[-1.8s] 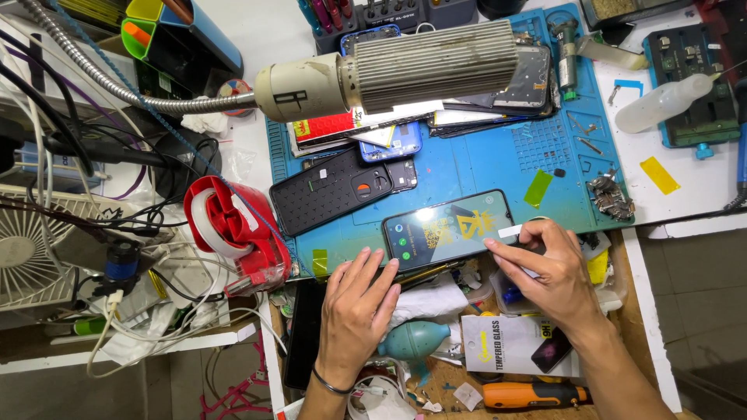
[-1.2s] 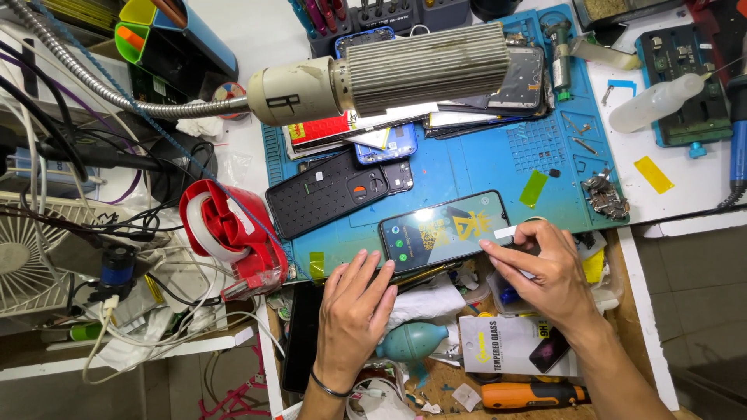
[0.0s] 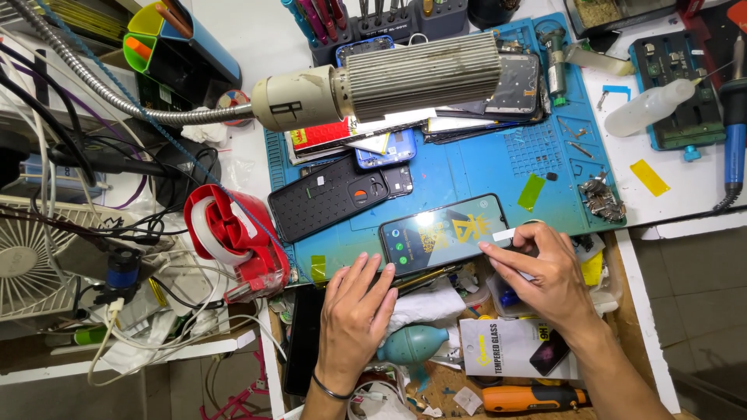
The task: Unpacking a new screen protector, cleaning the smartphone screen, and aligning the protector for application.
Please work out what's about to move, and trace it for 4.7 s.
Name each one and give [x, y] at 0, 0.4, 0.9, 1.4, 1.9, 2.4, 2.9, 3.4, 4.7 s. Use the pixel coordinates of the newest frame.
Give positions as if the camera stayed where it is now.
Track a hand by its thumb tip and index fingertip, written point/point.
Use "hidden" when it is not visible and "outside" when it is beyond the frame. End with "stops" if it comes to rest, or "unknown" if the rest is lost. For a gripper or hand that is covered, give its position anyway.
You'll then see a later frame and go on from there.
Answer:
left hand: [393, 291]/[392, 267] [394, 291]/[392, 267] [394, 292]/[385, 263] [381, 283]/[381, 283] [374, 279]/[376, 273] [423, 259]/[427, 221] [434, 260]/[436, 222] [442, 260]/[442, 211] [514, 159]/[517, 160]
right hand: [497, 260]/[485, 245] [499, 260]/[485, 245] [506, 256]/[500, 231] [544, 250]/[539, 275] [543, 227]/[540, 225] [540, 237]/[533, 219] [548, 210]/[543, 208] [566, 213]/[554, 209] [606, 221]/[601, 199]

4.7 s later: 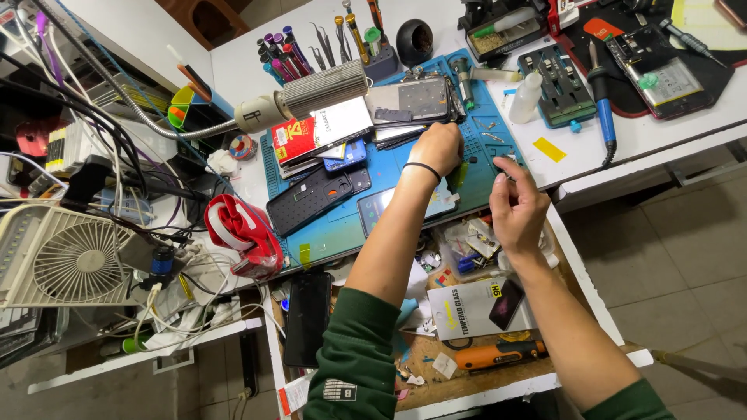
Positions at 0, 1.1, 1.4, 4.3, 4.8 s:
yellow-green tape strip: [459, 174] [379, 314] [352, 362] hidden hidden
left hand: [456, 157]/[458, 157] [374, 281]/[375, 298] [330, 372]/[332, 359] unknown
right hand: [503, 178]/[494, 162] [398, 273]/[385, 233] [383, 339]/[358, 288] [394, 287]/[374, 274] [394, 285]/[375, 272]

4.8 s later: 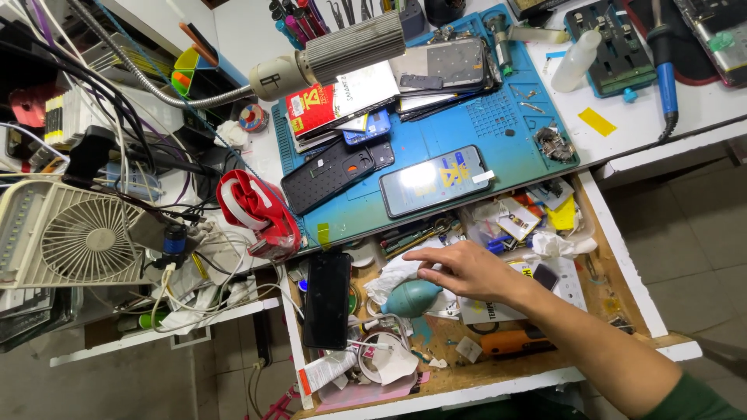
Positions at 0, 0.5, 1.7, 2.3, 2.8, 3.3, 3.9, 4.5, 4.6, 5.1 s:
right hand: [424, 272]/[403, 257] [428, 256]/[413, 245] [458, 233]/[445, 230] [508, 176]/[503, 166] [449, 229]/[437, 226] [455, 215]/[445, 210] [496, 202]/[490, 155] [500, 199]/[485, 162] [502, 198]/[484, 162] [494, 184]/[483, 171]

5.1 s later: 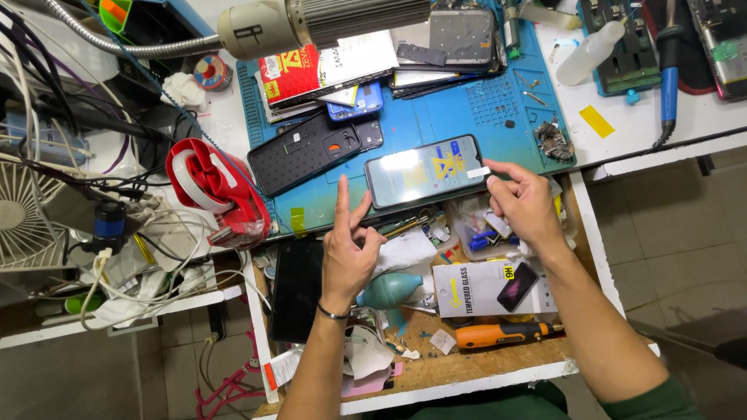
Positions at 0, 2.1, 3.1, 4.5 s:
left hand: [370, 235]/[338, 178] [338, 43]/outside [263, 322]/[256, 346] [332, 287]/[331, 297]
right hand: [493, 183]/[481, 167] [512, 170]/[505, 153] [497, 177]/[494, 163] [500, 179]/[493, 179]

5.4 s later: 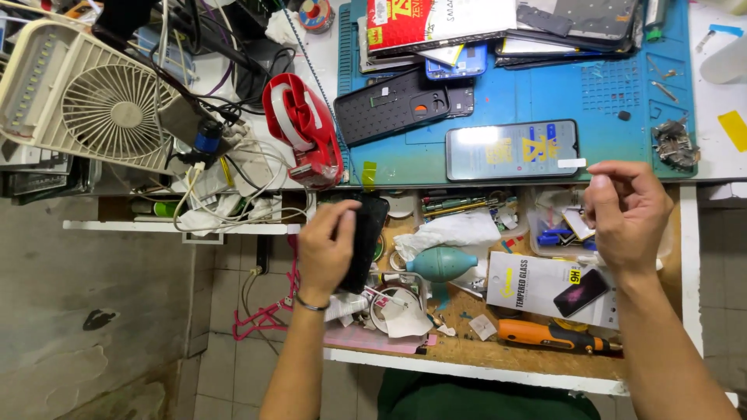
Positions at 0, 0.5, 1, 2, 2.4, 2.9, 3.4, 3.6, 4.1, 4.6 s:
white tempered glass package: [552, 289] [552, 289] [552, 289] [552, 289] [552, 289] [560, 294] [543, 294] [531, 281] [535, 311] [556, 324]
left hand: [349, 214]/[356, 205] [374, 245]/[377, 237] [463, 248]/[471, 237] [453, 236]/[463, 228] [448, 235]/[459, 225] [448, 244]/[456, 234] [444, 244]/[452, 234] [478, 279]/[475, 240] [507, 282]/[537, 281] [486, 316]/[485, 314]
right hand: [600, 176]/[594, 173] [588, 180]/[581, 175] [606, 178]/[629, 136] [583, 181]/[574, 170] [520, 226]/[509, 216] [537, 302]/[518, 283] [532, 309]/[522, 275] [546, 299]/[528, 274] [508, 343]/[488, 279] [546, 362]/[531, 249]

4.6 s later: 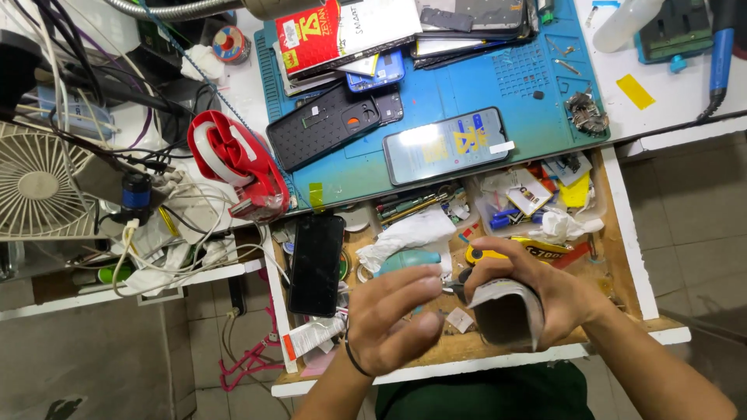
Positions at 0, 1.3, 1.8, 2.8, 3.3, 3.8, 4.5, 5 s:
white tempered glass package: [507, 310] [501, 289] [569, 257] [495, 271] [483, 307] [478, 295] [471, 317] [505, 303]
white inner protector sleeve: hidden hidden [389, 259] [446, 328] hidden hidden hidden hidden
left hand: [440, 319]/[432, 319] [485, 329]/[475, 332] [331, 301]/[343, 283] [401, 363]/[405, 352] [461, 315]/[460, 319] [449, 350]/[453, 321] [454, 328]/[451, 334] [427, 335]/[438, 327]
right hand: [509, 347]/[474, 242] [493, 272]/[516, 273] [534, 248]/[611, 218] [478, 292]/[513, 247] [473, 340]/[470, 258] [480, 327]/[463, 239] [474, 353]/[443, 262] [512, 335]/[486, 267]

